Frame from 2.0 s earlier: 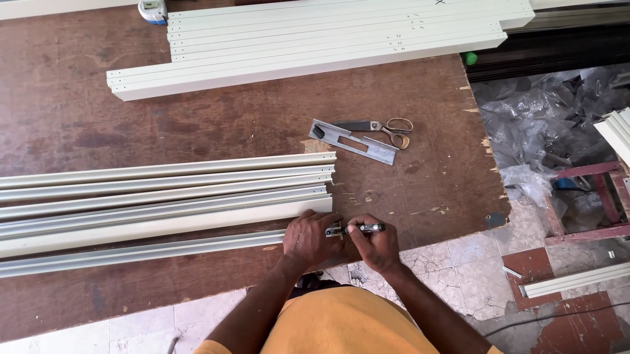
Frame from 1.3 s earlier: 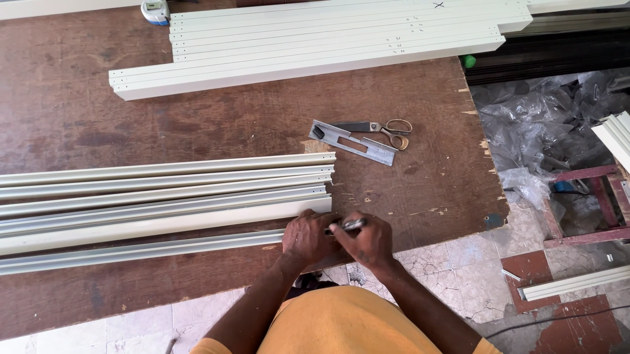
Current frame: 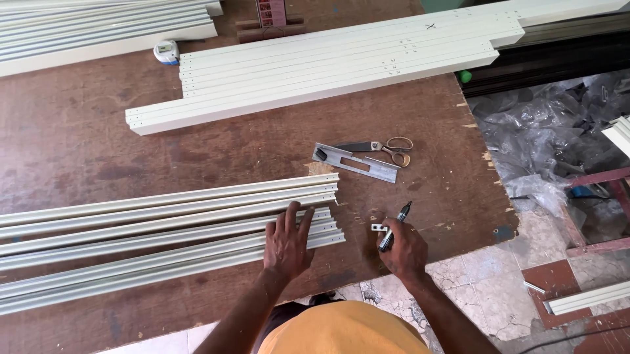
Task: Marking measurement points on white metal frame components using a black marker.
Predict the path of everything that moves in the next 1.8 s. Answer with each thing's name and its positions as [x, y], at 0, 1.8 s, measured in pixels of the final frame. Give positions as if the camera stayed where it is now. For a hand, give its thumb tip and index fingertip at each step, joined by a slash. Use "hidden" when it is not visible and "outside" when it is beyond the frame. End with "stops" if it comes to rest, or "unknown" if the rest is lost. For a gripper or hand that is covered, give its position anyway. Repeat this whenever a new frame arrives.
bunch of grooved white metal channels: [172, 267] [92, 57]
left hand: [312, 248]/[309, 212] [19, 36]/[76, 53]

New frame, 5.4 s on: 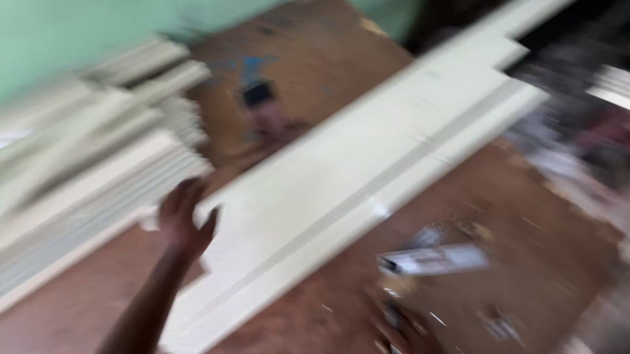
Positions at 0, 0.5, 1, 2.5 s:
black marker: [394, 317] [416, 324] [432, 309] outside
right hand: [374, 344]/[372, 315] [406, 332]/[402, 312] [421, 334]/[420, 322] outside

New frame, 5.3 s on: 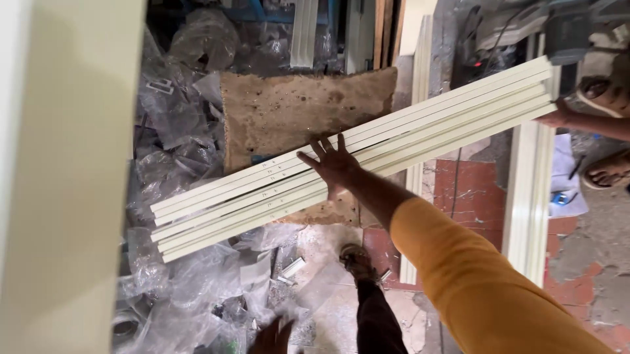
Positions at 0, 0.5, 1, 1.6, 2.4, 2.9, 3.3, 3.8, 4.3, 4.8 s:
bunch of three flat white metal profiles: [354, 140] [360, 148] [361, 151] [363, 154] [367, 159] [359, 163] [357, 166] [359, 166] [361, 173] outside
bunch of lipped white metal profiles: [359, 172] [369, 193] [371, 188] [374, 195] [376, 206] [366, 217] [362, 215] [367, 219] [247, 282] outside
left hand: [290, 353]/[280, 324] [301, 220]/[305, 224] [293, 207]/[294, 219] [296, 233]/[285, 228] [260, 229]/[264, 226] [254, 224]/[258, 227] [254, 216]/[246, 243] [260, 210]/[250, 254] [232, 274]/[219, 287] outside
right hand: [330, 200]/[301, 148] [337, 224]/[299, 176] [319, 196]/[300, 168] [316, 195]/[301, 169] [314, 207]/[297, 180] [318, 202]/[298, 176] [315, 205]/[297, 173] [314, 206]/[295, 177] [315, 211]/[294, 185] [275, 321]/[234, 293]

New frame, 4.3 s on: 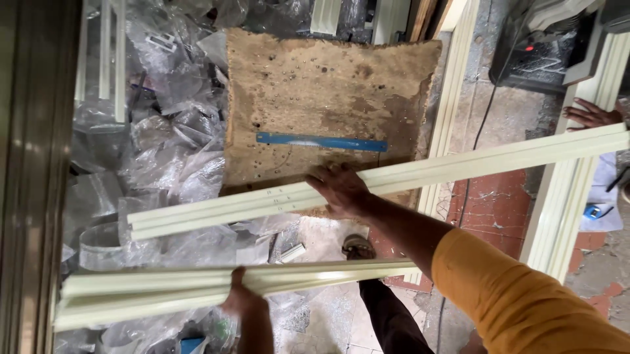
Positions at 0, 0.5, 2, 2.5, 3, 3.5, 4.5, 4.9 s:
bunch of three flat white metal profiles: [384, 180] outside hidden hidden outside outside stops
bunch of lipped white metal profiles: [251, 283] outside outside outside outside outside outside outside
left hand: [238, 269]/[224, 279] outside outside unknown
right hand: [328, 208]/[307, 178] [276, 344]/[231, 319] unknown

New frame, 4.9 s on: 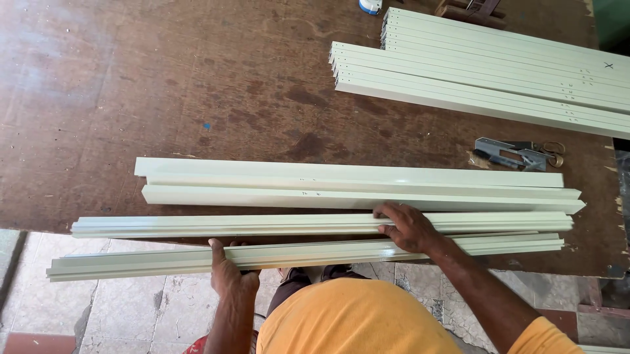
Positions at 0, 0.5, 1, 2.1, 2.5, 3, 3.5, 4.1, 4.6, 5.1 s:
bunch of three flat white metal profiles: [356, 185] [356, 185] [356, 185] [356, 185] [356, 185] [356, 185] [356, 185] [363, 208] [352, 230] [323, 220]
bunch of lipped white metal profiles: [315, 242] [312, 235] [318, 235] [322, 240] [315, 231] [314, 235] [321, 231] [332, 242] [361, 258] [313, 254]
left hand: [210, 242]/[224, 243] [205, 234]/[214, 233] [198, 247]/[208, 239] [193, 255]/[207, 248] [198, 249]/[209, 247] [224, 249]/[188, 252] [301, 252]/[291, 209] [309, 254]/[295, 203] unknown
right hand: [378, 233]/[377, 215] [371, 230]/[370, 216] [358, 252]/[355, 225] [359, 262]/[347, 234] [355, 243]/[345, 227] [348, 266]/[344, 232] [345, 203]/[353, 176] [347, 217]/[353, 198] [416, 233]/[429, 209] [453, 249]/[457, 215]

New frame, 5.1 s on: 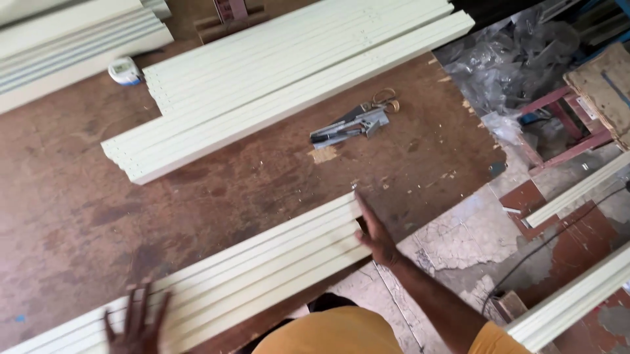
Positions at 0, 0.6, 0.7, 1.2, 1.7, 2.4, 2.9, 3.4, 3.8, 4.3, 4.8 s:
black marker: [335, 136] [335, 136] [335, 136] [335, 136] [335, 136] [301, 157] [306, 196] [306, 192] [309, 186] [307, 197] [293, 240]
black marker cap: [318, 139] [318, 139] [318, 139] [318, 139] [318, 139] [294, 156] [294, 164] [294, 171] [294, 177] stops
small metal T-bracket: hidden [393, 136] [393, 136] [372, 144] [278, 245] [276, 249] [279, 247] [282, 248] [280, 247] [274, 249] [273, 248]
bunch of three flat white metal profiles: [202, 275] [193, 264] [181, 260] [94, 272] stops
bunch of lipped white metal profiles: [217, 307] [220, 286] [214, 285] [132, 303] [102, 302] stops
single white metal profile: hidden hidden hidden [141, 320] [122, 329] [124, 323] [131, 322] [127, 327] [128, 325] [116, 330] [106, 330]
left hand: outside/[186, 307] [202, 312]/[187, 264] [214, 306]/[202, 259] [260, 265]/[257, 251] [285, 252]/[278, 240] [282, 253]/[277, 247] [284, 251]/[278, 246] [286, 251]/[279, 246] [284, 252]/[277, 245] stops
right hand: [356, 234]/[359, 194] [316, 221]/[320, 192] [341, 186]/[350, 169] [374, 156]/[379, 141] [293, 255]/[285, 232] [309, 160]/[312, 149] [315, 186]/[311, 195] [308, 186]/[316, 188] [309, 192]/[317, 167] [319, 212]/[315, 199] [293, 243]/[293, 235]

